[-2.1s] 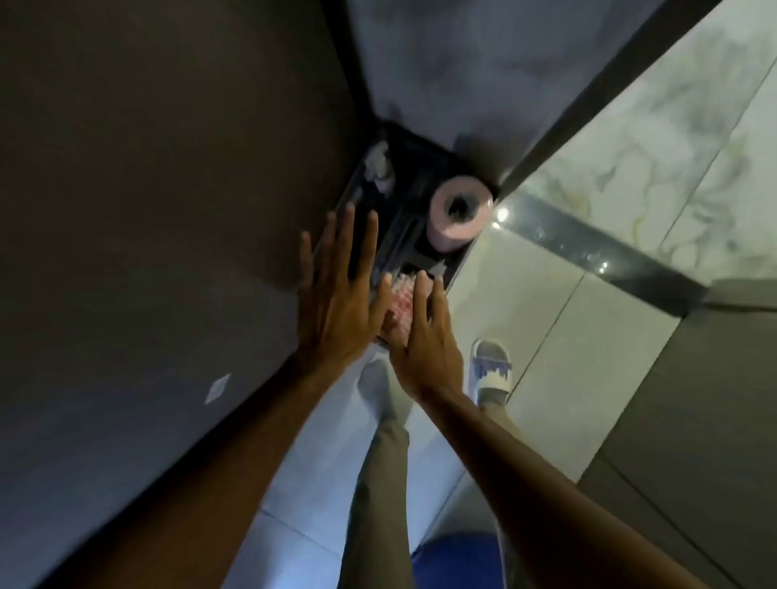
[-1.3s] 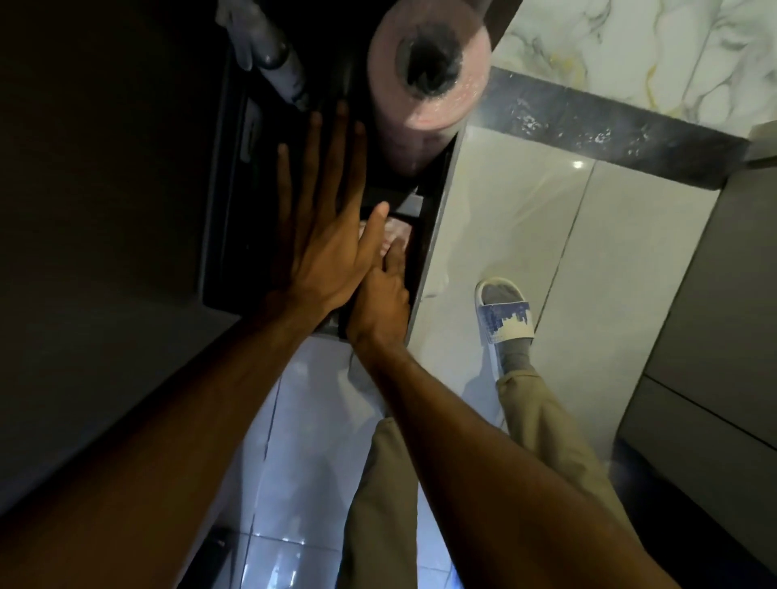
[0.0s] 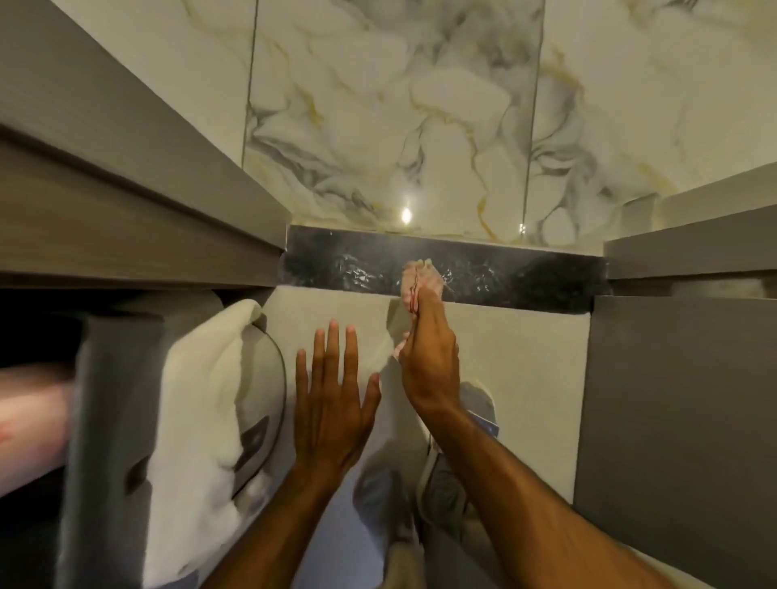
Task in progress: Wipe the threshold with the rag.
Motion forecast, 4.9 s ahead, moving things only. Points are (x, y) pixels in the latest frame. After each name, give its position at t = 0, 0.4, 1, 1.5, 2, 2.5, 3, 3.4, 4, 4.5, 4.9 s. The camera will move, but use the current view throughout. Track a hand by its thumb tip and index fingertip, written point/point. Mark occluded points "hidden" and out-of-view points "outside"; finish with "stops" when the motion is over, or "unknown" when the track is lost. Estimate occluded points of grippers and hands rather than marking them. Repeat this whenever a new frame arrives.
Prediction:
pink and white checkered rag: (420, 287) (372, 262) (344, 250) (317, 260) (312, 260) (306, 260) (343, 254) (391, 261) (457, 286) (503, 295) (502, 300)
left hand: (377, 372)/(350, 333) (366, 342)/(346, 316) (348, 339)/(331, 315) (345, 338)/(323, 317) (337, 340)/(307, 321) (338, 339)/(307, 322) (348, 340)/(322, 316) (356, 344)/(336, 317) (381, 350)/(368, 316) (421, 347)/(413, 311) (428, 343)/(422, 306)
right hand: (415, 311)/(428, 282) (377, 294)/(385, 269) (366, 279)/(372, 248) (338, 274)/(340, 243) (324, 273)/(322, 240) (316, 270)/(311, 238) (356, 288)/(350, 255) (390, 291)/(390, 259) (450, 315)/(463, 288) (485, 305)/(512, 283) (490, 313)/(510, 286)

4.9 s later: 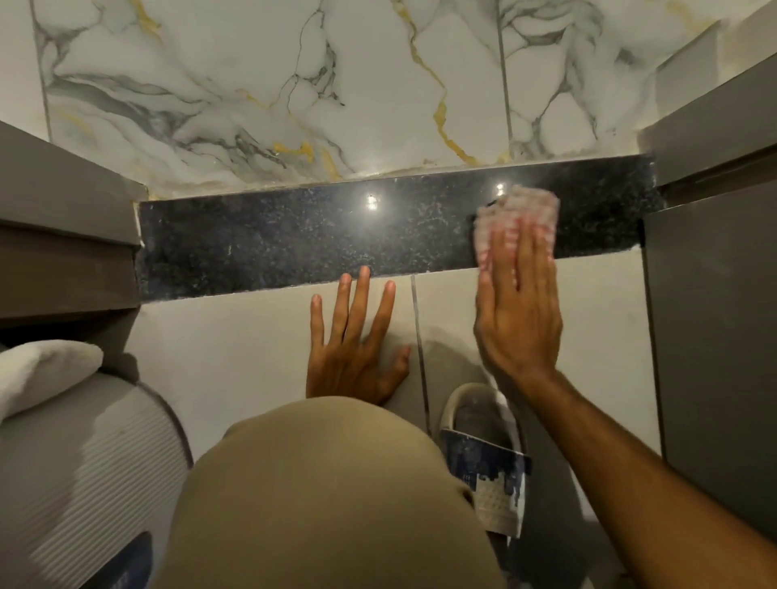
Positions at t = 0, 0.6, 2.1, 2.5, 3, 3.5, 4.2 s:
pink and white checkered rag: (516, 225) (537, 184) (501, 207) (452, 212) (359, 244) (231, 278) (210, 209)
left hand: (402, 344)/(380, 287) (417, 336)/(394, 275) (414, 335)/(393, 278) (406, 328)/(386, 272) (330, 336)/(293, 292) (257, 378)/(211, 348) (263, 382)/(211, 353)
right hand: (489, 276)/(513, 225) (507, 227)/(538, 179) (499, 260)/(524, 212) (459, 275)/(468, 222) (364, 305)/(362, 253) (275, 320)/(244, 278) (227, 265)/(212, 211)

